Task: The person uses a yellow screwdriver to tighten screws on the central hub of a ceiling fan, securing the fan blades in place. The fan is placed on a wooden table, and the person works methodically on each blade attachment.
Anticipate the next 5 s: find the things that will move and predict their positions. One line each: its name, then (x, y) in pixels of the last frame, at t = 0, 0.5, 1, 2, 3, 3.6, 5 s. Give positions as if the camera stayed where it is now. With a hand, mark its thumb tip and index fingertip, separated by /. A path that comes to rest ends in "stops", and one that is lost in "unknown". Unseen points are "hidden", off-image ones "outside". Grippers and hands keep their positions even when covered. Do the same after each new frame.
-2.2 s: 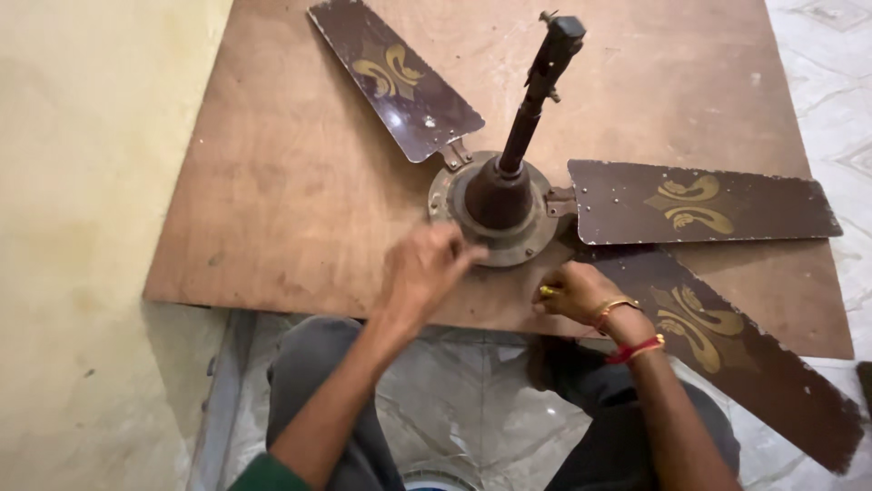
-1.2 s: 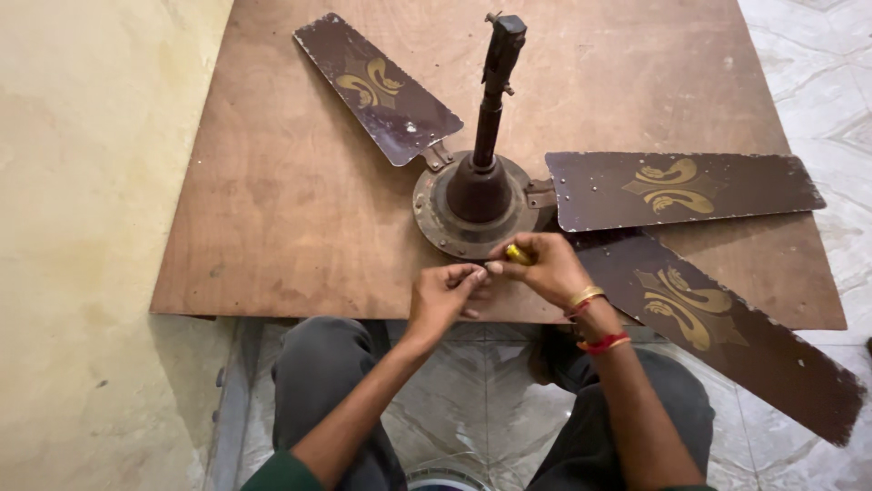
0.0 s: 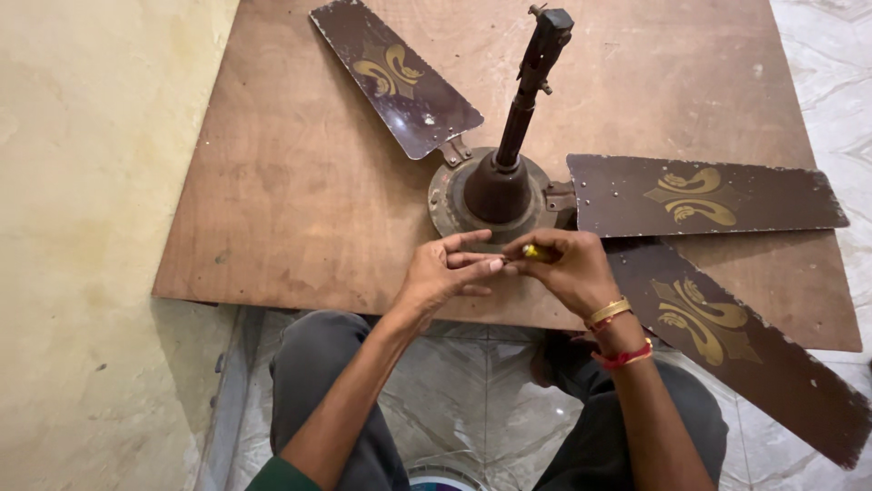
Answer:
yellow screwdriver: (533, 252) (515, 283) (540, 264) (577, 169) (583, 180) (577, 181) (561, 271)
small dark screw: (503, 261) (502, 276) (500, 290) stops
small dark screw: hidden hidden hidden (550, 166) (550, 174) (552, 180) (491, 265)
left hand: (493, 262)/(488, 235) (465, 248)/(456, 243) (460, 239)/(454, 238) (464, 203)/(454, 174) (464, 205)/(453, 176) stops
right hand: (511, 267)/(509, 246) (504, 296)/(510, 279) (524, 274)/(522, 266) (584, 148)/(611, 147) (557, 183)/(580, 185) (565, 185)/(566, 179) (547, 289)/(554, 285)

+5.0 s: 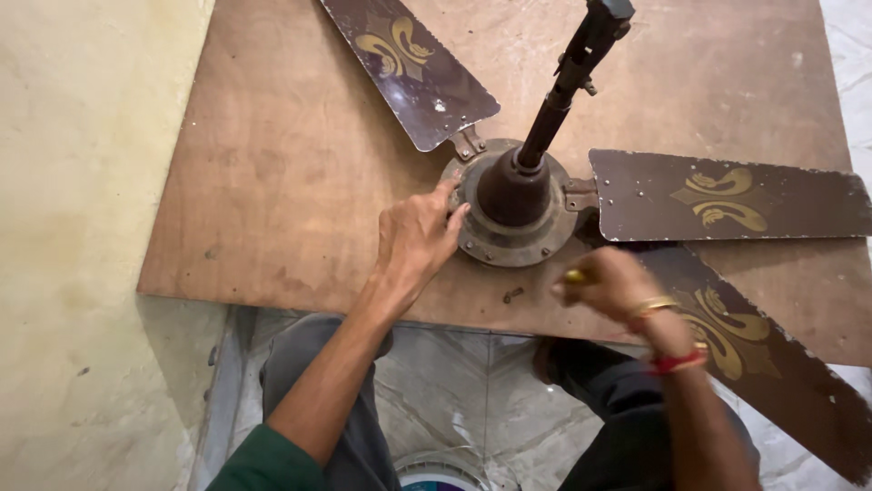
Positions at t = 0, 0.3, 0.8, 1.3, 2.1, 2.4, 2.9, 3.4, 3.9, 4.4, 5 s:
yellow screwdriver: (572, 277) (696, 224) (680, 225) hidden hidden (514, 276) (475, 259) (471, 251) (474, 247) (477, 238) (478, 236)
brown fan blade with gold motif: (726, 198) (726, 198) (738, 200) (798, 168) (767, 263) stops
small dark screw: (507, 297) (507, 297) (507, 297) (507, 297) hidden hidden hidden hidden (593, 201) (568, 210) (565, 211)
left hand: (466, 206)/(455, 178) (469, 214)/(455, 213) (449, 277)/(440, 266) (454, 274)/(437, 261) (507, 307)/(517, 276) (510, 286)/(525, 278) (473, 262)/(491, 259) (470, 252)/(487, 247) (473, 249)/(491, 241) (473, 239)/(489, 225) (475, 238)/(490, 222)
right hand: (557, 296)/(563, 290) (656, 220)/(674, 206) (652, 260)/(677, 213) (798, 199)/(810, 210) (587, 278)/(577, 277) (513, 274)/(507, 262) (515, 296)/(520, 283) (512, 304)/(511, 303) (599, 203)/(593, 194) (579, 210)/(575, 203) (578, 209)/(571, 203)

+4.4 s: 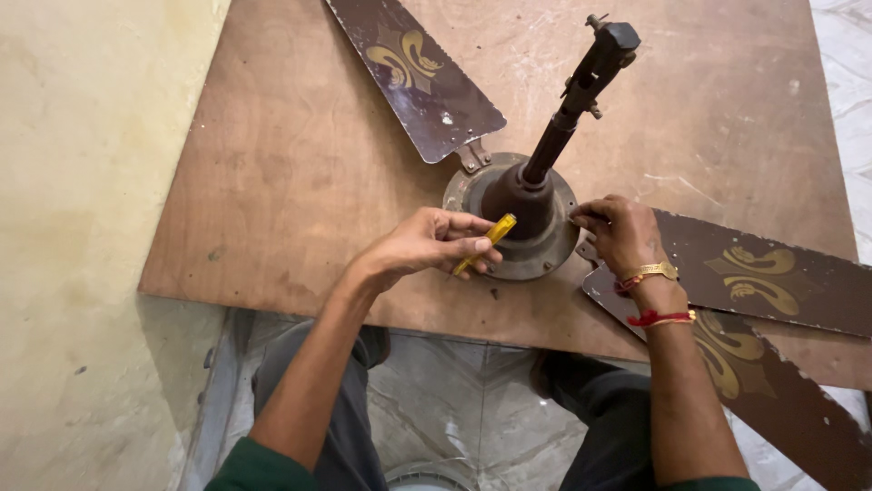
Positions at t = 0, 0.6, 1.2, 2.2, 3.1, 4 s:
right hand: (581, 218)/(578, 212) (581, 218)/(574, 212) (585, 199)/(598, 228) (572, 211)/(589, 224) (571, 210)/(594, 229) (517, 312)/(526, 314)

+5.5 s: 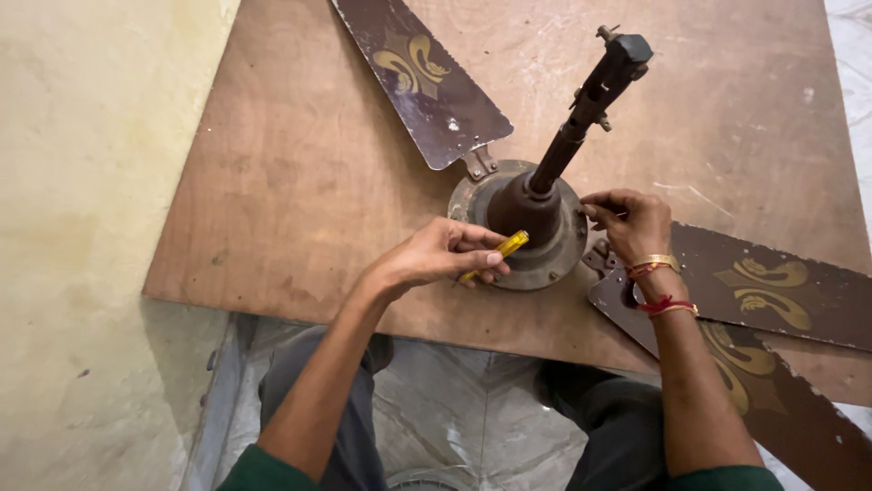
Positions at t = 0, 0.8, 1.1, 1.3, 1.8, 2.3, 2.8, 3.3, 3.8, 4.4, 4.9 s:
yellow screwdriver: (497, 254) (497, 256) (499, 257) (498, 257) (501, 259) (502, 259) (511, 261) (568, 256) (611, 212) stops
left hand: (495, 257)/(508, 248) (496, 260)/(509, 247) (497, 260)/(511, 248) (497, 262)/(511, 249) (499, 263)/(512, 251) (501, 264)/(514, 252) (507, 266)/(521, 253) (563, 259)/(572, 257) (487, 176)/(477, 210) (496, 189)/(485, 218) (495, 189)/(485, 218)
right hand: (586, 206)/(586, 198) (588, 208)/(583, 203) (580, 209)/(587, 207) (575, 208)/(595, 214) (571, 203)/(595, 223) (575, 202)/(594, 215) (569, 199)/(589, 217) (583, 256)/(569, 231) (629, 199)/(629, 173) (619, 199)/(616, 172) (621, 199)/(618, 173)

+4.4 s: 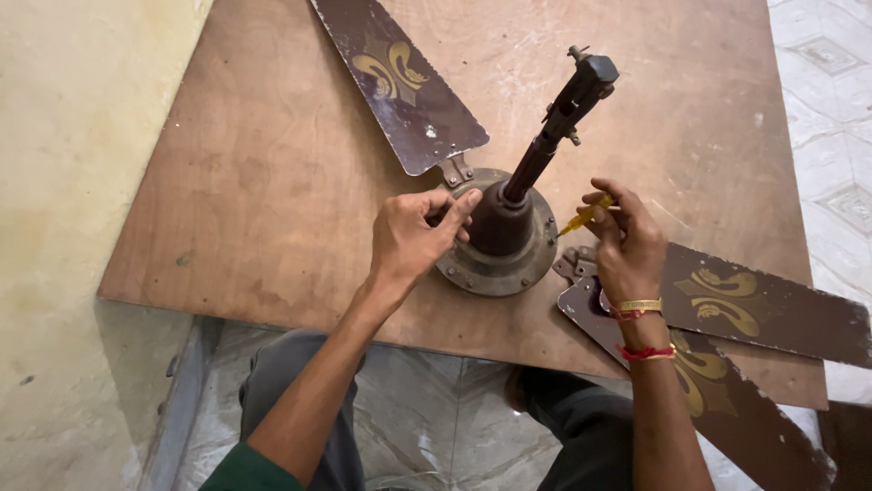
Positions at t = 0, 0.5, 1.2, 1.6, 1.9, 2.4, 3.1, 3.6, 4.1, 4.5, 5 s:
left hand: (477, 195)/(466, 224) (476, 195)/(466, 223) (478, 195)/(466, 222) (478, 195)/(466, 224) (477, 195)/(466, 224) (476, 195)/(465, 222) (475, 194)/(465, 222) (476, 196)/(465, 222) (463, 275)/(414, 207) (457, 280)/(434, 223) (458, 280)/(433, 226)
right hand: (595, 208)/(592, 182) (596, 208)/(593, 182) (581, 206)/(590, 181) (576, 206)/(591, 171) (571, 205)/(585, 175) (579, 202)/(596, 169) (571, 205)/(587, 176) (577, 202)/(584, 188) (580, 200)/(591, 186) (574, 206)/(592, 192) (595, 186)/(600, 172)

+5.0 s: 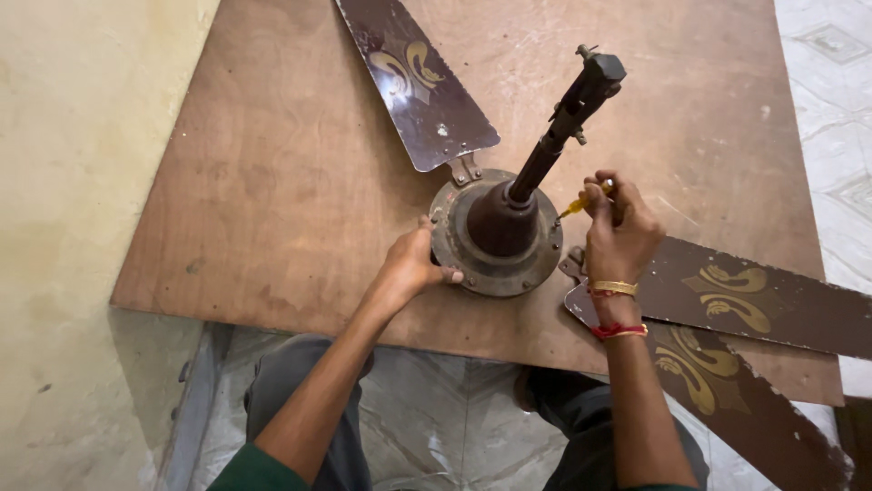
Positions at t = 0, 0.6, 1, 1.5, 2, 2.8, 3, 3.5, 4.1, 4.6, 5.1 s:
left hand: (460, 281)/(434, 228) (460, 278)/(423, 217) stops
right hand: (595, 185)/(599, 171) (582, 185)/(599, 181) (578, 185)/(598, 180) (571, 186)/(600, 168) (585, 188)/(606, 158) (575, 190)/(587, 159) (580, 185)/(589, 158) (575, 186)/(584, 160) (578, 183)/(588, 155) (583, 182)/(588, 156) (582, 184)/(597, 146)

